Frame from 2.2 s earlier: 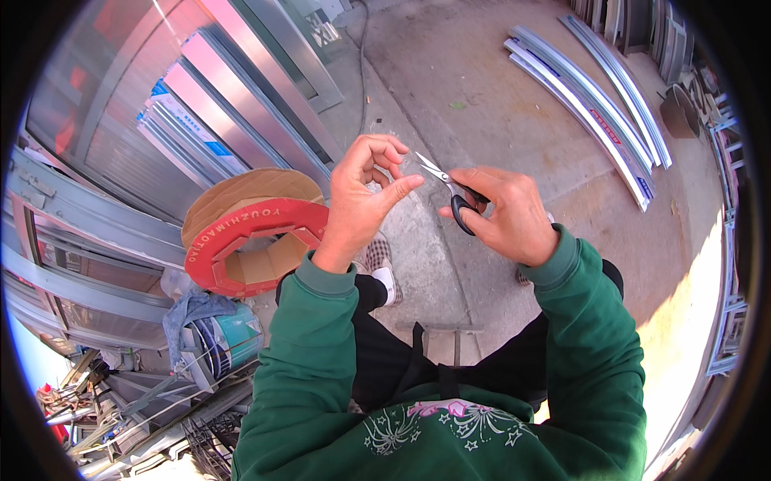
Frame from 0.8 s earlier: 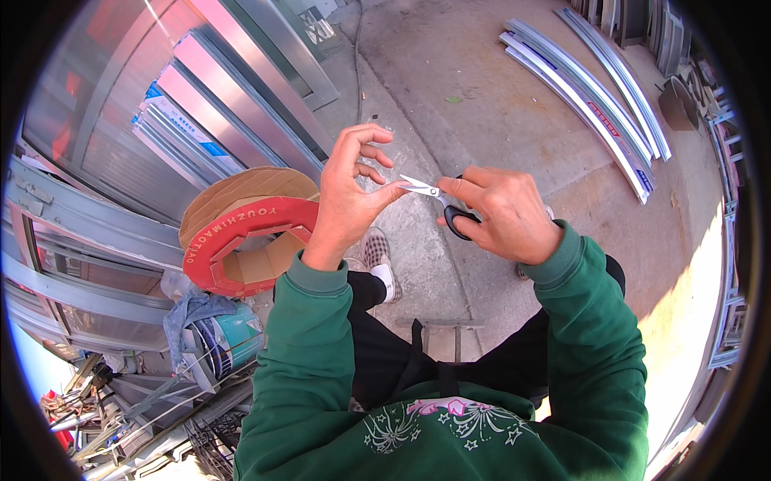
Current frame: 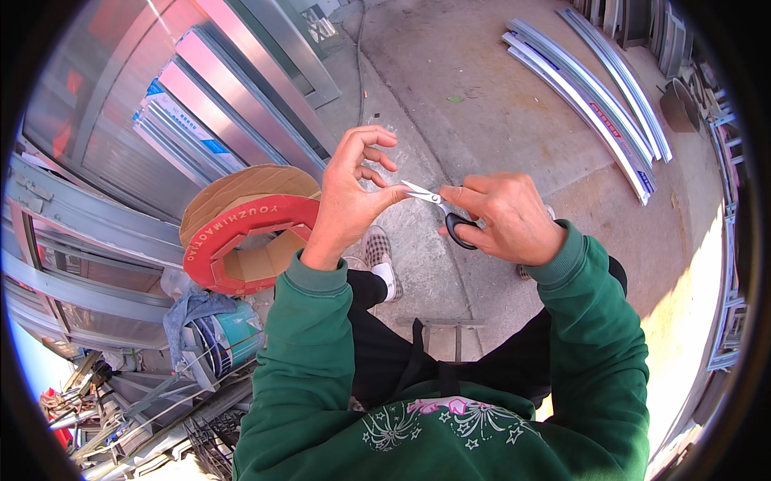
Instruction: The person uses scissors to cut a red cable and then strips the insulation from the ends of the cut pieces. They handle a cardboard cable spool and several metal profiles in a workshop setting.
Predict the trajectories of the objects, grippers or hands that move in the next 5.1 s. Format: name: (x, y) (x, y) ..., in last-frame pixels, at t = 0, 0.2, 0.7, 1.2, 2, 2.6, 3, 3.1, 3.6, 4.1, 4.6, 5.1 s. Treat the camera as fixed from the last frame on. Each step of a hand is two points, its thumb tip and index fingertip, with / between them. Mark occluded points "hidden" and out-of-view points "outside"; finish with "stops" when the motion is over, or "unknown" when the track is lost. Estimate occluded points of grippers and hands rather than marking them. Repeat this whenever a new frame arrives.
small black-handled scissors: (443, 204) (443, 205) (443, 204) (453, 187) (448, 199) (447, 202) (446, 204) (446, 205) (455, 185) (458, 171) (450, 176) (449, 176)
left hand: (410, 193)/(396, 144) (408, 193)/(395, 143) (409, 191)/(390, 140) (405, 180)/(382, 135) (400, 182)/(377, 136) (401, 189)/(382, 139) (400, 189)/(382, 140) (400, 189)/(381, 140) (401, 180)/(380, 139) (388, 159)/(371, 149) (376, 149)/(367, 142) (368, 137)/(370, 130)
right hand: (462, 228)/(448, 197) (458, 229)/(447, 197) (453, 229)/(446, 197) (456, 210)/(453, 183) (460, 218)/(450, 190) (458, 222)/(448, 194) (455, 226)/(446, 196) (456, 226)/(446, 196) (456, 211)/(454, 181) (462, 193)/(462, 168) (453, 199)/(455, 175) (450, 197)/(454, 175)

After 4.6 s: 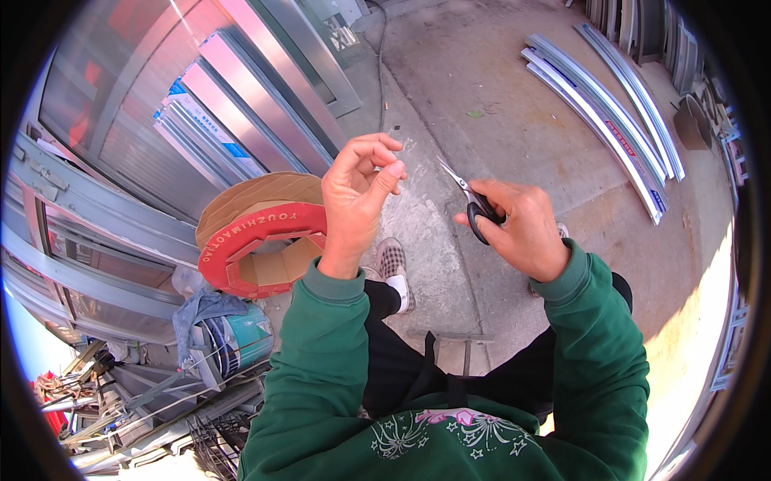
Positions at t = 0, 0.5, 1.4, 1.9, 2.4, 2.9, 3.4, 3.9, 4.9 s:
small black-handled scissors: (470, 194) (469, 193) (463, 194) (455, 202) (458, 205) (455, 203) (457, 201) (455, 202) (458, 191)
left hand: (400, 164)/(391, 157) (393, 152)/(395, 145) (412, 161)/(393, 155) (416, 164)/(401, 169) (420, 165)/(405, 171) (422, 165)/(408, 170) (420, 165)/(408, 170) (421, 163)/(407, 169) (418, 154)/(403, 153)
right hand: (472, 217)/(475, 193) (469, 215)/(473, 193) (454, 219)/(466, 194) (447, 229)/(459, 200) (450, 230)/(462, 209) (447, 229)/(460, 205) (448, 227)/(463, 207) (446, 227)/(461, 208) (450, 214)/(463, 194)

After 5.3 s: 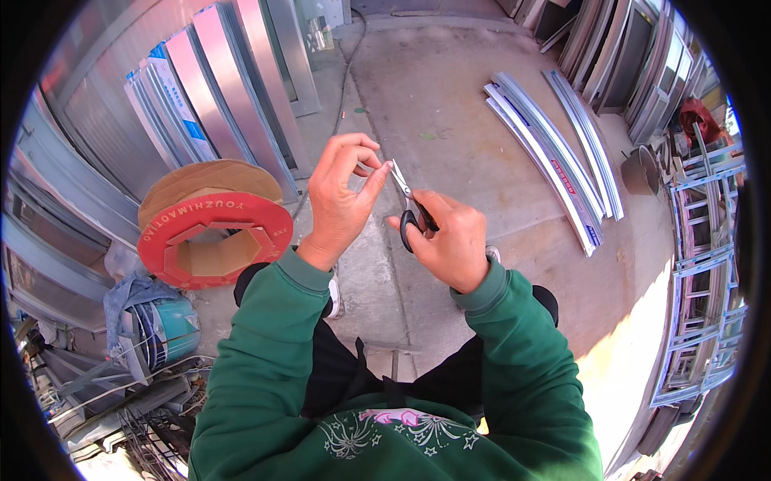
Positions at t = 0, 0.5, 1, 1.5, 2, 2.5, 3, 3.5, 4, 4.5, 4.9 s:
small black-handled scissors: (410, 201) (411, 200) (419, 200) (441, 182) (452, 183) (452, 181) (461, 182) (461, 183) (457, 187) (425, 177) (423, 177)
left hand: (387, 164)/(374, 160) (387, 164)/(373, 164) (381, 161)/(371, 157) (347, 128)/(353, 131) (344, 119)/(349, 124) (346, 119)/(352, 123) (378, 128)/(366, 126) (377, 142)/(373, 141) (374, 150)/(372, 143) (347, 156)/(351, 140) (345, 155)/(347, 140)
right hand: (402, 219)/(415, 199) (399, 223)/(416, 204) (403, 213)/(410, 208) (424, 192)/(431, 188) (435, 188)/(443, 185) (438, 189)/(445, 184) (445, 186)/(449, 180) (446, 187)/(449, 180) (440, 192)/(444, 184) (418, 196)/(429, 182) (421, 190)/(429, 174)

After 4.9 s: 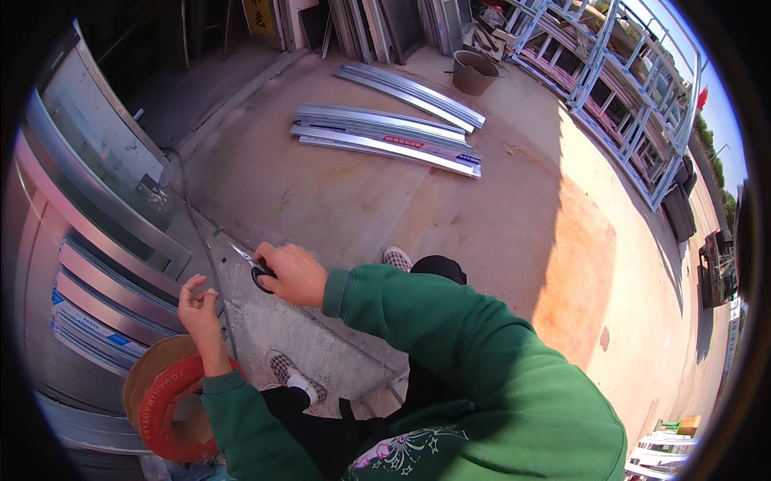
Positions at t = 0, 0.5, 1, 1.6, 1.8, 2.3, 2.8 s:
right hand: (262, 277)/(260, 259) (260, 285)/(257, 270) (259, 289)/(252, 270) stops

